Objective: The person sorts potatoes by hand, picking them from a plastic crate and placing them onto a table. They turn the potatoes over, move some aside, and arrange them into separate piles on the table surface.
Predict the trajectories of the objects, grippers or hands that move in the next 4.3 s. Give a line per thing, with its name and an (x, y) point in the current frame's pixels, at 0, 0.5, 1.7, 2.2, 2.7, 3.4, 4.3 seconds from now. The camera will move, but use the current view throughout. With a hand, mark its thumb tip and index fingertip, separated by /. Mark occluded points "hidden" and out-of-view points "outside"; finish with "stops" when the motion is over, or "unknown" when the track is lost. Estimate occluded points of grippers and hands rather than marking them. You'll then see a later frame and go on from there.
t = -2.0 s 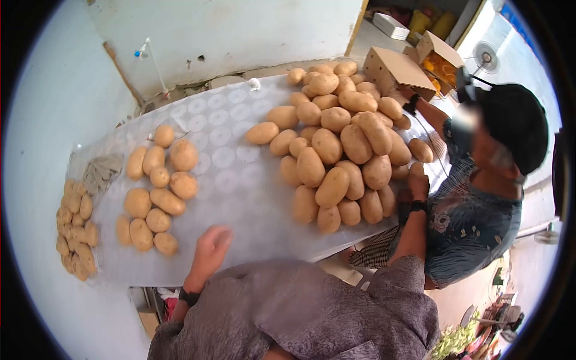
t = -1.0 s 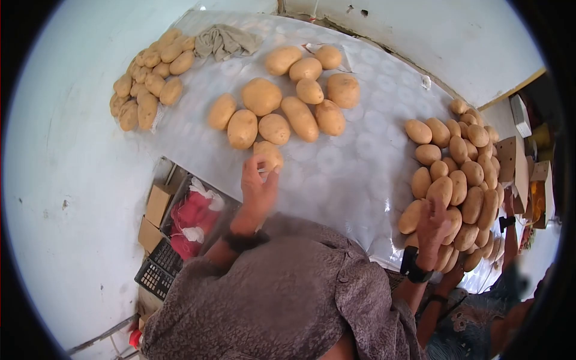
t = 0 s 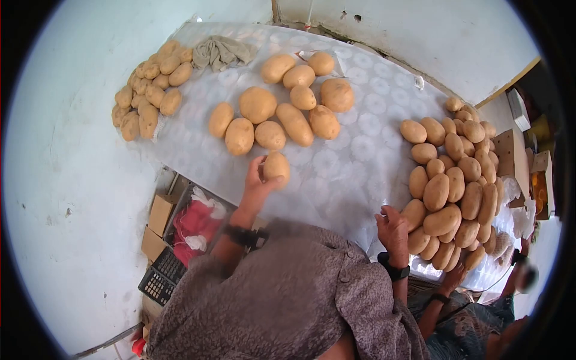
small round potato: (276, 168) (331, 171) (468, 240) (478, 253) (486, 263) (475, 248) (468, 261)
left hand: (280, 179)/(269, 157) (332, 189)/(326, 152) (334, 198)/(342, 182) (333, 196)/(340, 184) (330, 196)/(335, 187) (319, 200)/(325, 192) (313, 191)/(318, 185)
right hand: (377, 217)/(383, 209) (362, 209)/(372, 186) (447, 236)/(471, 230) (456, 245)/(477, 243) (470, 256)/(478, 253) (465, 250)/(475, 252) (461, 258)/(469, 265)

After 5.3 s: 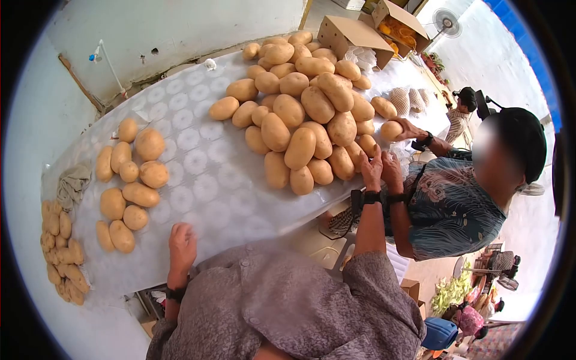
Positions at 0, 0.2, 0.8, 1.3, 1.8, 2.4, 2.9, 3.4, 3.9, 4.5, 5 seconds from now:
oblong potato: (300, 148) (300, 148) (300, 148) (300, 148) (301, 144) (303, 143) (325, 162) (330, 169) (373, 146) (366, 135) (363, 137)
left hand: (193, 237)/(192, 227) (194, 237)/(193, 228) (195, 228)/(193, 219) (186, 229)/(185, 220) (193, 218)/(193, 210) (205, 215)/(206, 205) (220, 208)/(223, 198) (264, 201)/(273, 184) (261, 198)/(266, 188) (227, 197)/(227, 186) (141, 228)/(125, 216)
right hand: (362, 151)/(375, 142) (362, 154)/(379, 145) (361, 159)/(379, 152) (357, 157)/(381, 152) (276, 159)/(314, 137) (285, 155)/(320, 139) (312, 174)/(325, 147) (313, 180)/(335, 154) (363, 144)/(374, 146) (362, 139)/(374, 138) (357, 141)/(370, 139)

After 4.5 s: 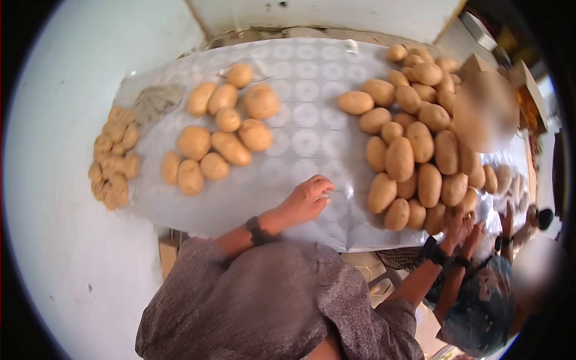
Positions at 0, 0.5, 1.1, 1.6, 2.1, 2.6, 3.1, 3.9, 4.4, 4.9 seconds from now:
large oval potato: (190, 176) (190, 176) (189, 173) (193, 179) (197, 192) (254, 182) (304, 188) (388, 195) (462, 216) (486, 187)
left hand: (327, 200)/(332, 189) (218, 184)/(206, 167) (201, 183)/(178, 168) (203, 187)/(179, 176) (205, 201)/(190, 183) (261, 200)/(249, 164) (300, 208)/(293, 169) (292, 206)/(294, 178) (291, 204)/(293, 185) (295, 206)/(299, 193)
right hand: (463, 205)/(470, 208) (462, 210)/(471, 213) (374, 197)/(380, 192) (355, 207)/(359, 202) (339, 209)/(343, 204) (288, 214)/(300, 183) (299, 205)/(307, 173) (363, 205)/(401, 179) (437, 214)/(466, 205) (470, 191)/(488, 196)

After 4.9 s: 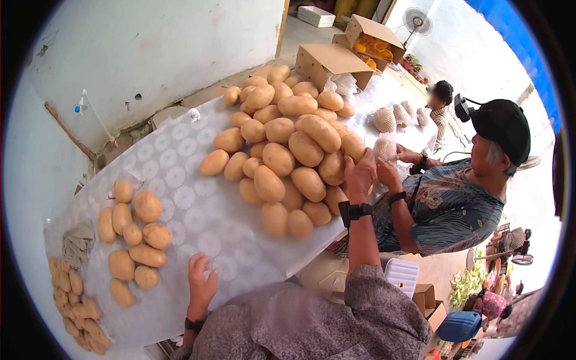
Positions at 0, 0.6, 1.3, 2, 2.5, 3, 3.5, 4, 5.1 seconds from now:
slim oval potato: (121, 292) (121, 292) (121, 292) (119, 288) (129, 292) (185, 257) (226, 247) (264, 238) (362, 189)
left hand: (215, 271)/(210, 260) (202, 273)/(196, 262) (142, 298)/(124, 297) (131, 289)/(111, 291) (131, 299)/(124, 289) (194, 271)/(178, 246) (228, 267)/(210, 239) (224, 276)/(215, 253) (222, 276)/(217, 265)
right hand: (347, 158)/(367, 149) (327, 178)/(351, 161) (247, 228)/(246, 215) (251, 244)/(251, 237) (246, 249)/(246, 242) (210, 274)/(206, 248) (225, 267)/(222, 236) (256, 258)/(266, 220) (352, 199)/(364, 180)

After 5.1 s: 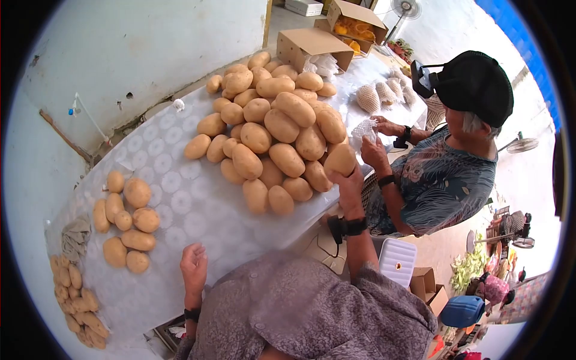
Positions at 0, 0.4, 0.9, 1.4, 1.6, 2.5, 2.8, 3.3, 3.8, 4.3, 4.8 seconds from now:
slim oval potato: (340, 162) (362, 142) (344, 153) hidden hidden hidden hidden hidden hidden hidden hidden
speckled round potato: (138, 262) (138, 262) (138, 262) (138, 262) (138, 262) (137, 260) (138, 259) (140, 258) (173, 250) (215, 233) (254, 188)
left hand: (204, 256)/(200, 244) (206, 257)/(202, 247) (208, 255)/(205, 247) (205, 257)/(202, 248) (203, 259)/(197, 251) (147, 261)/(126, 262) (150, 258)/(125, 257) (146, 261)/(126, 260) (166, 258)/(164, 237) (185, 247)/(199, 229) (214, 235)/(222, 227)
right hand: (330, 172)/(342, 153) (352, 144)/(361, 138) (349, 131)/(363, 130) (354, 133)/(361, 133) (353, 130)/(365, 130) (338, 137)/(349, 137) (278, 175)/(279, 166) (218, 242)/(214, 233) (196, 261)/(170, 229) (214, 253)/(205, 222) (254, 192)/(248, 186)

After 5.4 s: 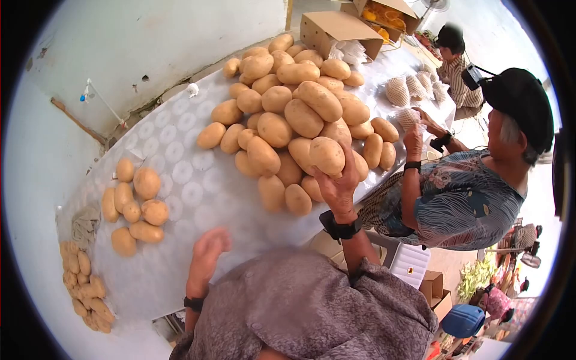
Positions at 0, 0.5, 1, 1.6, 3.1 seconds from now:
speckled round potato: (327, 156) (368, 143) (368, 143) hidden hidden
long potato: (146, 232) (146, 232) (146, 232) (146, 232) (176, 243)
left hand: (218, 238)/(225, 230) (215, 243)/(220, 236) (214, 249)/(218, 242) (169, 240)/(158, 240) (182, 251)/(167, 237)
right hand: (313, 164)/(336, 141) (355, 148)/(378, 140) (361, 148)/(368, 151) (286, 162)/(289, 155) (216, 246)/(214, 223)

